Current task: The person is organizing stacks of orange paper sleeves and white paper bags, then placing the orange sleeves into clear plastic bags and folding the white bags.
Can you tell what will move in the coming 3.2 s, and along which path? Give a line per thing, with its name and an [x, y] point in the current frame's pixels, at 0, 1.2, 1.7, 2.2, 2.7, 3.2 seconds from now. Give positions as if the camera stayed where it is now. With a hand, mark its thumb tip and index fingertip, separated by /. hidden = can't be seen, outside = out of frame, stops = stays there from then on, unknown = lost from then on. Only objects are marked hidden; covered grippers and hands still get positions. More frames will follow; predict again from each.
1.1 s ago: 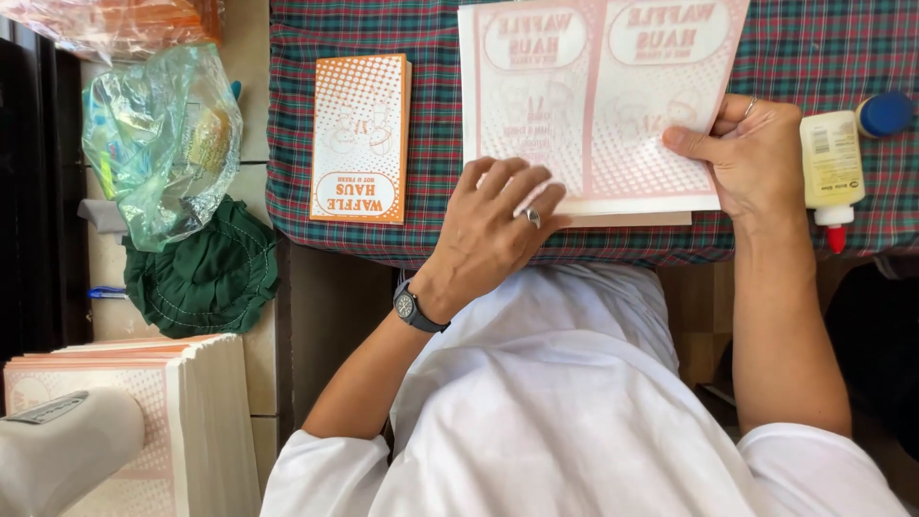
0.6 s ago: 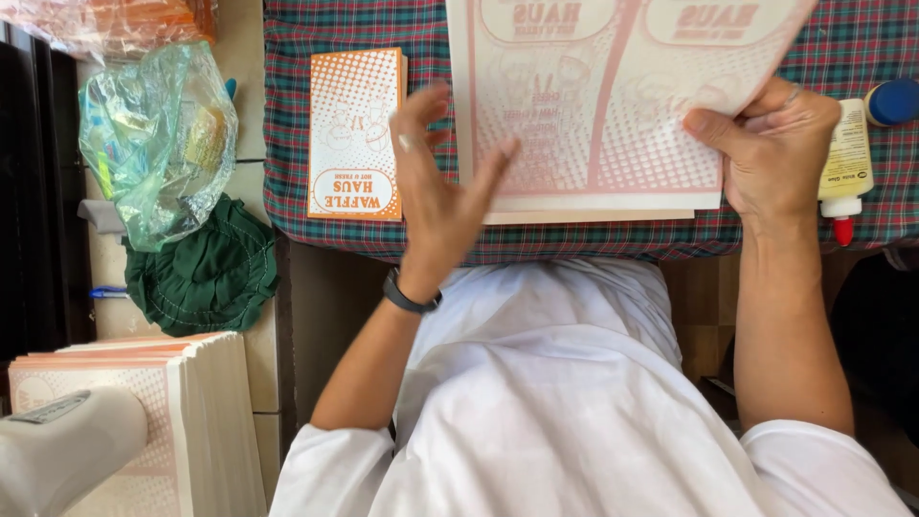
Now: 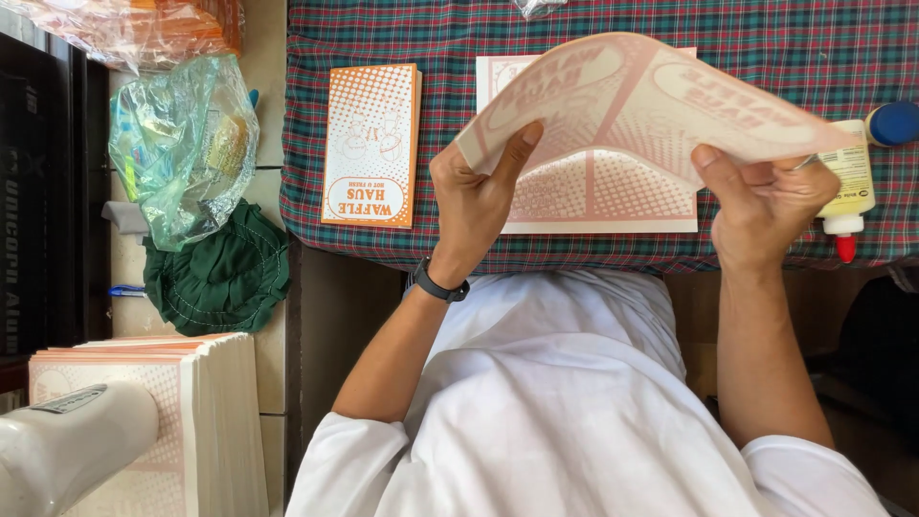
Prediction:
bunch of white printed paper sheets: [610, 129] [616, 131] [606, 129] [606, 103] [602, 106] [586, 128]
left hand: [535, 135]/[534, 119] [546, 141]/[537, 140] [545, 137]/[538, 125] [535, 128]/[517, 148] [541, 145]/[448, 82] [525, 197]/[535, 223]
right hand: [705, 144]/[722, 140] [667, 143]/[713, 111] [662, 139]/[696, 114] [672, 146]/[691, 124] [675, 154]/[695, 141] [661, 160]/[676, 151]

